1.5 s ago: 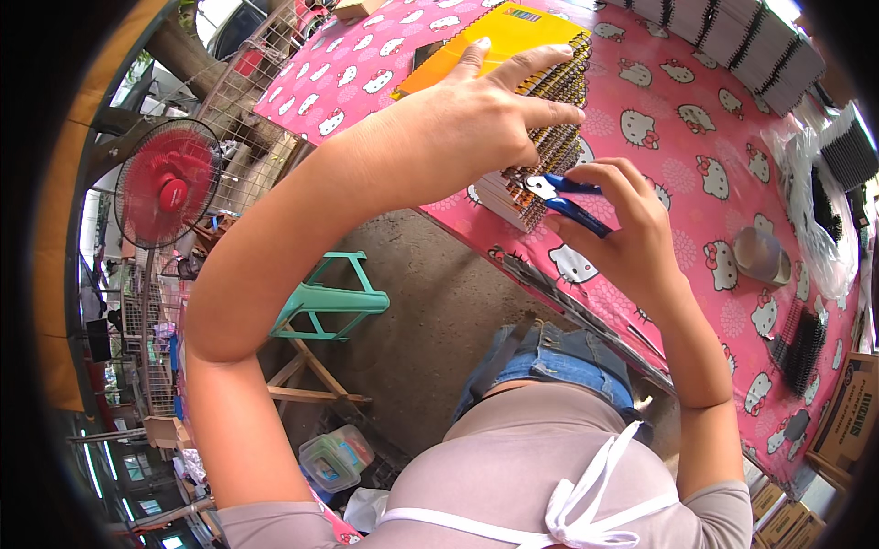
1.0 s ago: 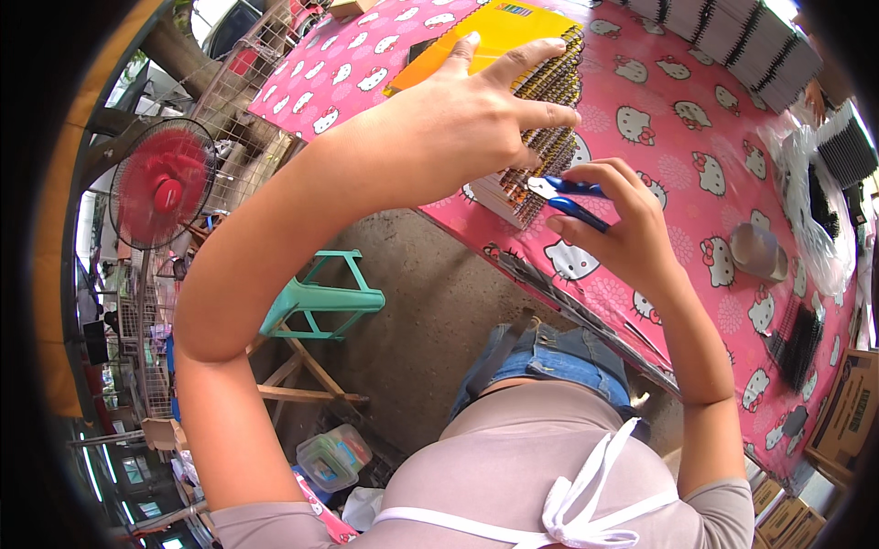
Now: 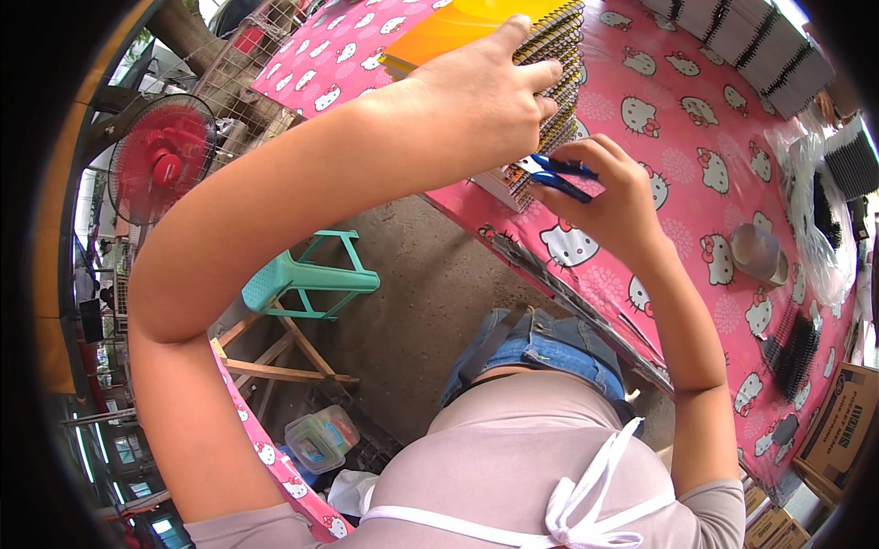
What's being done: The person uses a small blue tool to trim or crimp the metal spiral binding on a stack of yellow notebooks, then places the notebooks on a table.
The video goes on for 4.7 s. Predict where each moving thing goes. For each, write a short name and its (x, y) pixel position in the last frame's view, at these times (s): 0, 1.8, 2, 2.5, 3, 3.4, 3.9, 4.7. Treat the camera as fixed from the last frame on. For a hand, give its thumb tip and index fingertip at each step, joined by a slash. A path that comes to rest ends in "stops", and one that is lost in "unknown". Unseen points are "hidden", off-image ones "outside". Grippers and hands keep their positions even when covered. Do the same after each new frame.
blue-handled cutting pliers: (551, 173) (552, 189) (553, 187) (555, 188) (560, 194) (554, 208) (567, 195) (549, 198)
left hand: (495, 131)/(507, 121) (486, 147)/(510, 136) (483, 160)/(511, 139) (479, 164)/(511, 148) (496, 168)/(511, 153) (507, 165)/(549, 150) (501, 163)/(537, 148) (509, 162)/(519, 154)
right hand: (537, 188)/(555, 158) (540, 203)/(558, 190) (544, 207)/(564, 171) (555, 206)/(567, 165) (551, 205)/(567, 171) (547, 194)/(555, 197) (563, 212)/(574, 179) (542, 206)/(561, 180)

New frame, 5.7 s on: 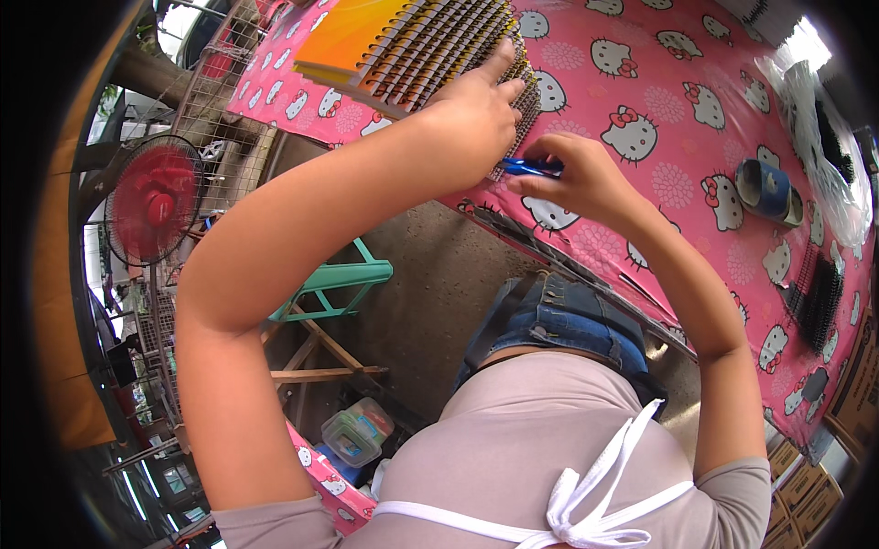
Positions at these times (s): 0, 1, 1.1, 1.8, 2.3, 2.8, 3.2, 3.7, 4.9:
blue-handled cutting pliers: (527, 167) (528, 181) (529, 185) (533, 173) (536, 194) (530, 174) stops
left hand: (468, 145)/(485, 132) (469, 155)/(489, 139) (473, 157)/(498, 138) (491, 151)/(495, 141) (488, 151)/(497, 141) (490, 152)/(493, 142) (510, 240)/(532, 213) (459, 540)/(502, 524) outside
right hand: (516, 181)/(534, 164) (512, 180)/(532, 175) (512, 179)/(531, 174) (521, 185)/(537, 162) (520, 172)/(543, 181) (524, 187)/(535, 161) (526, 192)/(544, 164) (535, 193)/(546, 163) (537, 195)/(539, 157)

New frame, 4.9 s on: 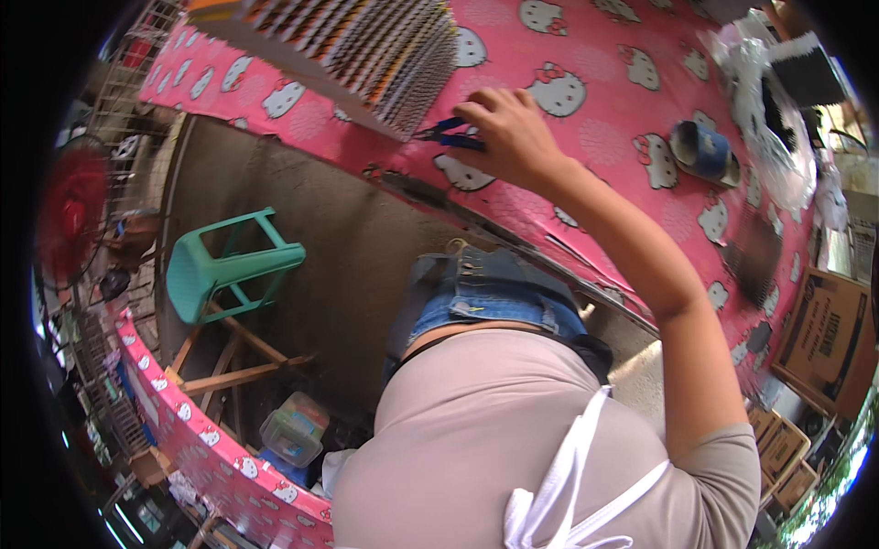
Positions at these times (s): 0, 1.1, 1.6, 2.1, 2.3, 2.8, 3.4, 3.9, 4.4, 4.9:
blue-handled cutting pliers: (448, 133) (441, 135) (451, 135) (447, 151) (446, 140) (442, 139) (438, 134) (556, 114) (526, 145) (526, 145)
stack of yellow spiral notebooks: (350, 48) (350, 48) (350, 48) (350, 48) (350, 48) (350, 48) (350, 48) (360, 7) outside outside
right hand: (453, 155)/(455, 114) (450, 149)/(454, 120) (458, 152)/(469, 118) (440, 140)/(462, 145) (455, 158)/(462, 125) (446, 150)/(467, 135) (451, 148)/(470, 143) (482, 111)/(490, 98) (487, 25)/(467, 35) (512, 65)/(478, 92)

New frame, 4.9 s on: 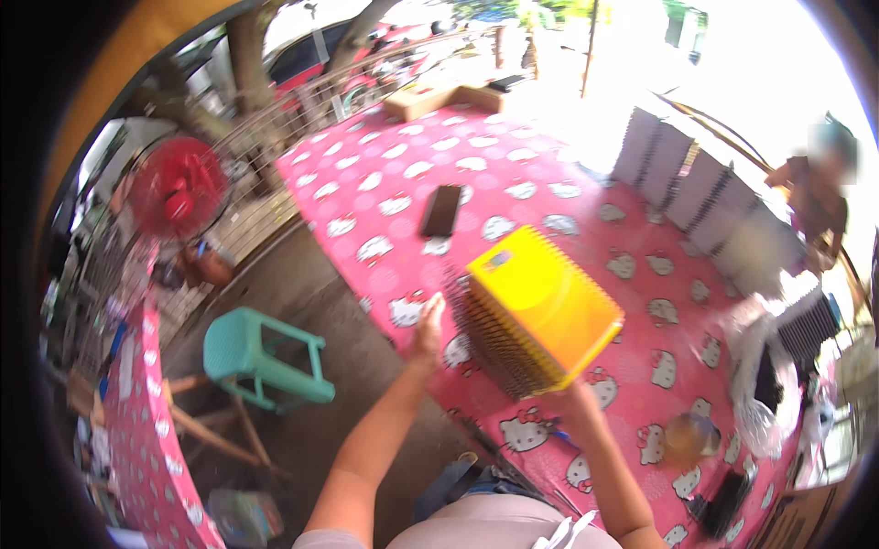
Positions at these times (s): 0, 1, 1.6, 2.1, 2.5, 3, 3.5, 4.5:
blue-handled cutting pliers: (559, 432) (559, 432) (577, 426) (601, 390) (597, 387) (598, 391) (599, 397) (584, 397)
left hand: (445, 309)/(448, 296) (426, 345)/(421, 329) (547, 371)/(518, 350) (536, 367)/(526, 352) (534, 364)/(530, 350) (533, 366)/(517, 358) (528, 360)/(509, 344) (526, 374)/(504, 349)
right hand: (572, 365)/(542, 374) (559, 351)/(566, 341) (571, 434)/(586, 410) (573, 395)/(605, 355) (570, 387)/(604, 349) (575, 385)/(624, 361) (571, 395)/(620, 372) (564, 395)/(611, 368)

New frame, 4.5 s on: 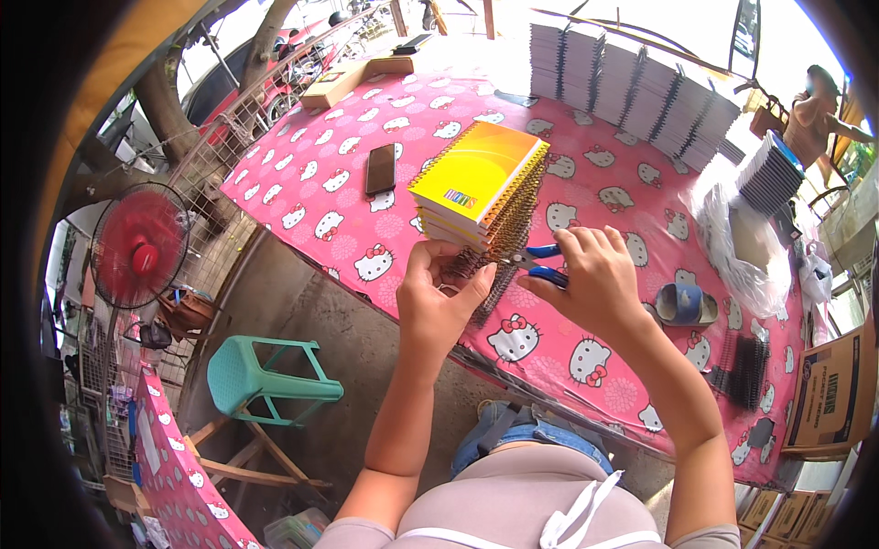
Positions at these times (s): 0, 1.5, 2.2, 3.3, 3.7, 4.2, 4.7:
blue-handled cutting pliers: (538, 262) (538, 274) (517, 280) (531, 287) stops
left hand: (482, 265)/(455, 249) (472, 270)/(456, 260) (479, 278)/(459, 260) (478, 283)/(457, 270) (476, 286)/(456, 271) (480, 290)/(460, 276) (481, 292)/(460, 277)
right hand: (529, 279)/(565, 240) (528, 286)/(562, 267) (511, 296)/(543, 286) (517, 298)/(551, 282) (520, 304)/(553, 285) (519, 297)/(554, 282) (516, 301)/(546, 280)

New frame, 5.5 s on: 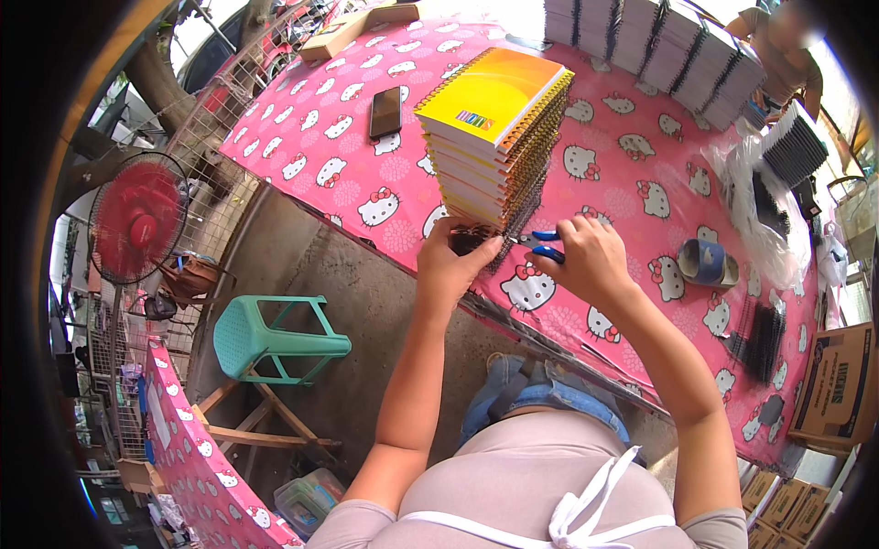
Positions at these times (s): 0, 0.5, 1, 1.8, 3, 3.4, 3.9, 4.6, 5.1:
blue-handled cutting pliers: (541, 244) (534, 244) (536, 243) (534, 250) (533, 252) (537, 255) stops
left hand: (491, 241)/(470, 227) (491, 242)/(471, 226) (494, 247)/(475, 233) (485, 247)/(466, 235) (488, 252)/(473, 241) (485, 257)/(472, 244) (488, 255)/(478, 247) (489, 257)/(469, 249) (492, 261)/(475, 249)
right hand: (531, 253)/(562, 238) (530, 253)/(558, 235) (527, 261)/(555, 232) (526, 267)/(560, 254) (521, 259)/(555, 242) (533, 269)/(560, 252) (531, 273)/(560, 262) (531, 273)/(555, 256) (532, 272)/(558, 263)

